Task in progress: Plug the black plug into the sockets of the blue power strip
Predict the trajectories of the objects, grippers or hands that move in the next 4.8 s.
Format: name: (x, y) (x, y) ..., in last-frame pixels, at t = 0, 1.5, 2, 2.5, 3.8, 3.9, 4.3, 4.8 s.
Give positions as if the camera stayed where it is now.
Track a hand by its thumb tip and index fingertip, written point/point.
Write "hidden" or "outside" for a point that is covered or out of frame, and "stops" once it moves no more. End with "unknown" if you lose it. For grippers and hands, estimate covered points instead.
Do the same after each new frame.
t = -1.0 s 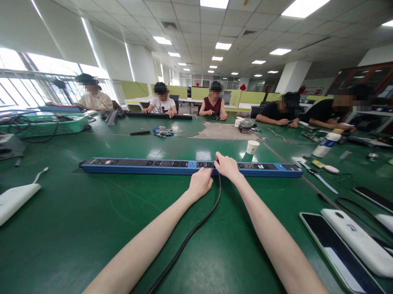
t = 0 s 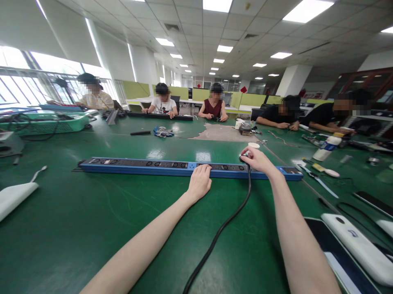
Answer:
black plug with power cord: (245, 158) (249, 148) (239, 158) (234, 161) (258, 163) (260, 163) (276, 153) (258, 163)
left hand: (208, 178)/(213, 169) (244, 198)/(239, 197) (203, 153)/(204, 155) (195, 164)/(199, 163) stops
right hand: (242, 157)/(243, 156) (249, 144)/(251, 147) (239, 155)/(242, 158) (233, 159)/(236, 159) (256, 161)/(261, 162) (256, 159)/(260, 160) (274, 147)/(277, 149) (257, 169)/(257, 164)

